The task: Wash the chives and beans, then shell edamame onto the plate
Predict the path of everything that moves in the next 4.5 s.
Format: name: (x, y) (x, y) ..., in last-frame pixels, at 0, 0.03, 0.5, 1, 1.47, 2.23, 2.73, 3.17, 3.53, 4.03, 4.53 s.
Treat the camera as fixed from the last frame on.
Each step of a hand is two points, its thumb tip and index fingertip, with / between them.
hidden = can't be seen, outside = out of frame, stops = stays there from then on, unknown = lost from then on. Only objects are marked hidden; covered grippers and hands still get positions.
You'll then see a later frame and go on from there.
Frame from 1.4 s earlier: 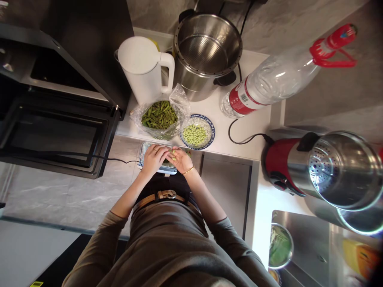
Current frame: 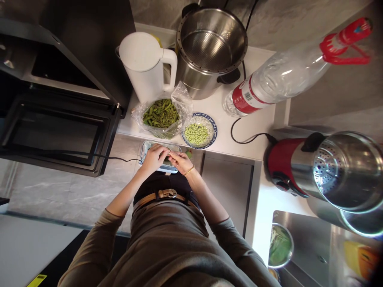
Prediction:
green edamame pod: (168, 157) (168, 157) (168, 154) (171, 153) (170, 156) (167, 154) (167, 153) (165, 153) (159, 150) hidden hidden
handful of shelled edamame beans: hidden hidden (172, 158) hidden hidden hidden hidden hidden (173, 157) (179, 150) (178, 149)
left hand: (168, 151)/(168, 154) (168, 150)/(168, 154) (161, 145)/(160, 152) (169, 154)/(173, 149) (168, 158)/(174, 153) (166, 152)/(170, 150) (166, 151)/(168, 149) (164, 148)/(167, 152) (160, 149)/(163, 149) (151, 121)/(155, 121) (159, 126)/(161, 123)
right hand: (170, 152)/(168, 156) (170, 152)/(168, 156) (171, 152)/(167, 153) (171, 151)/(169, 155) (171, 156)/(167, 159) (166, 155)/(164, 159) (165, 155)/(163, 158) (165, 153)/(163, 156) (173, 150)/(170, 146) (179, 142)/(177, 140) (177, 138)/(173, 139)

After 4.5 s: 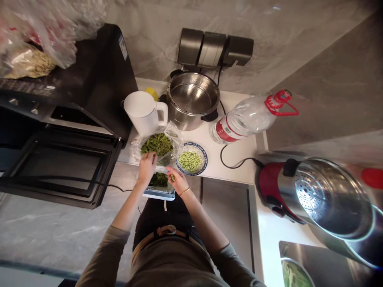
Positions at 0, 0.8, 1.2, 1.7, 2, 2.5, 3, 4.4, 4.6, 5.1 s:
green edamame pod: (154, 157) (171, 173) (168, 176) (168, 177) (170, 178) (168, 178) (166, 179) (159, 182) (157, 181) (162, 181)
handful of shelled edamame beans: (172, 178) hidden hidden (174, 182) (175, 181) hidden hidden (167, 190) stops
left hand: (155, 156)/(157, 154) (171, 178)/(174, 183) (168, 181)/(168, 184) (166, 180)/(168, 180) (169, 180)/(169, 180) (165, 180)/(164, 177) (166, 180)/(166, 175) (158, 183)/(157, 181) (153, 181)/(151, 180) (161, 182)/(161, 180)
right hand: (170, 168)/(168, 168) (173, 173)/(169, 174) (170, 176)/(167, 178) (173, 173)/(171, 174) (174, 173)/(172, 175) (168, 180)/(167, 181) (167, 181)/(166, 179) (162, 185)/(158, 181) (163, 182)/(159, 180) (164, 181)/(163, 178)

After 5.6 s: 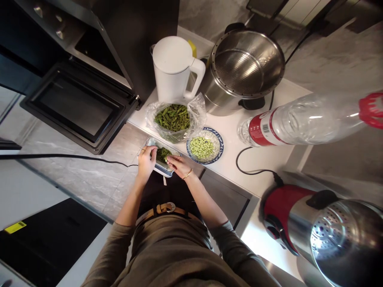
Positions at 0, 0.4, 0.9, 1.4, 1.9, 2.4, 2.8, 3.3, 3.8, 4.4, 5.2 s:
green edamame pod: (167, 159) (167, 155) (167, 157) (165, 156) (155, 153) hidden hidden hidden hidden hidden hidden
green edamame pod: hidden hidden hidden hidden hidden hidden (158, 116) (173, 150) (171, 155) (171, 156) (166, 157)
handful of shelled edamame beans: (171, 165) (172, 164) (177, 160) (182, 157) (186, 154) (202, 147) hidden hidden hidden hidden hidden
left hand: (157, 150)/(159, 149) (165, 157)/(168, 153) (164, 158)/(167, 156) (164, 157)/(166, 155) (157, 156)/(161, 153) (162, 122)/(165, 122) (158, 119)/(160, 120) (171, 154)/(171, 155) (170, 160)/(170, 158) (170, 158)/(173, 160) (165, 158)/(163, 165)
right hand: (168, 157)/(167, 158) (168, 155)/(167, 156) (167, 157)/(166, 159) (165, 156)/(165, 157) (189, 149)/(184, 148) (194, 148)/(192, 143) (186, 148)/(184, 145) (177, 147)/(174, 149) (173, 154)/(172, 154) (175, 154)/(172, 153) (168, 155)/(167, 155)

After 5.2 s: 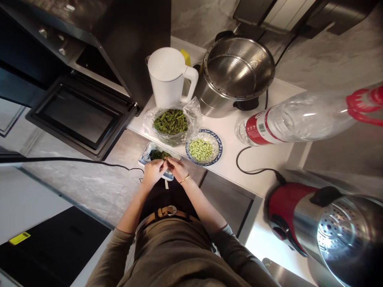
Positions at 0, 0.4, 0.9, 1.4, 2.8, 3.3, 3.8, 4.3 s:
green edamame pod: hidden hidden hidden hidden hidden hidden (160, 125) (168, 154)
handful of shelled edamame beans: hidden hidden hidden (171, 168) hidden (180, 158) (179, 159) hidden
left hand: (164, 162)/(163, 169) (166, 163)/(168, 162) (163, 162)/(166, 164) (164, 163)/(168, 157) (164, 163)/(167, 158) (157, 143)/(164, 136) (162, 129)/(164, 131) (168, 157)/(167, 155)
right hand: (167, 158)/(166, 158) (167, 159)/(169, 162) (166, 165)/(167, 168) (169, 161)/(168, 163) (164, 163)/(163, 160) (181, 150)/(176, 148) (179, 152)/(177, 147) (172, 149)/(170, 153)

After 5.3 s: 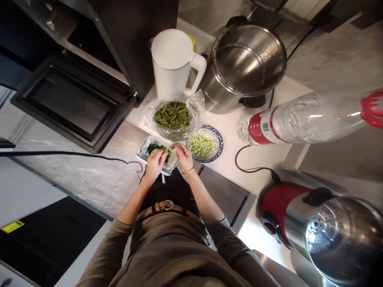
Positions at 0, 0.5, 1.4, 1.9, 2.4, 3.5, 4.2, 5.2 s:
green edamame pod: (172, 147) (169, 153) (168, 155) (165, 152) (168, 152) (166, 155) stops
left hand: (166, 153)/(166, 155) (168, 157)/(166, 159) (167, 159)/(164, 164) (164, 156)/(161, 162) (165, 156)/(163, 161) (163, 154)/(166, 155) (162, 156)/(165, 152) (163, 158)/(165, 159)
right hand: (175, 144)/(171, 146) (170, 154)/(169, 153) (168, 157)/(167, 156) (168, 151)/(165, 153) (171, 143)/(168, 147) (168, 154)/(169, 156) (166, 155)/(166, 152) (167, 154)/(166, 152)

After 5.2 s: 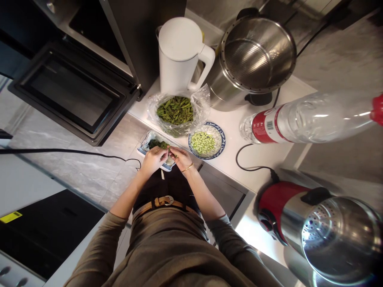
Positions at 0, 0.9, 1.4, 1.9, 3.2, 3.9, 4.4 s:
green edamame pod: hidden hidden hidden hidden (172, 144) (170, 148) (167, 152)
left hand: (166, 153)/(168, 154) (158, 148)/(159, 149) (164, 152)/(166, 150) (166, 132)/(168, 130) (173, 147)/(170, 150) (171, 146)/(162, 158) (169, 150)/(160, 161)
right hand: (170, 149)/(169, 147) (162, 150)/(161, 146) (165, 150)/(164, 146) (182, 141)/(181, 140) (176, 137)/(172, 140) (172, 142)/(169, 145) (165, 146)/(170, 155)

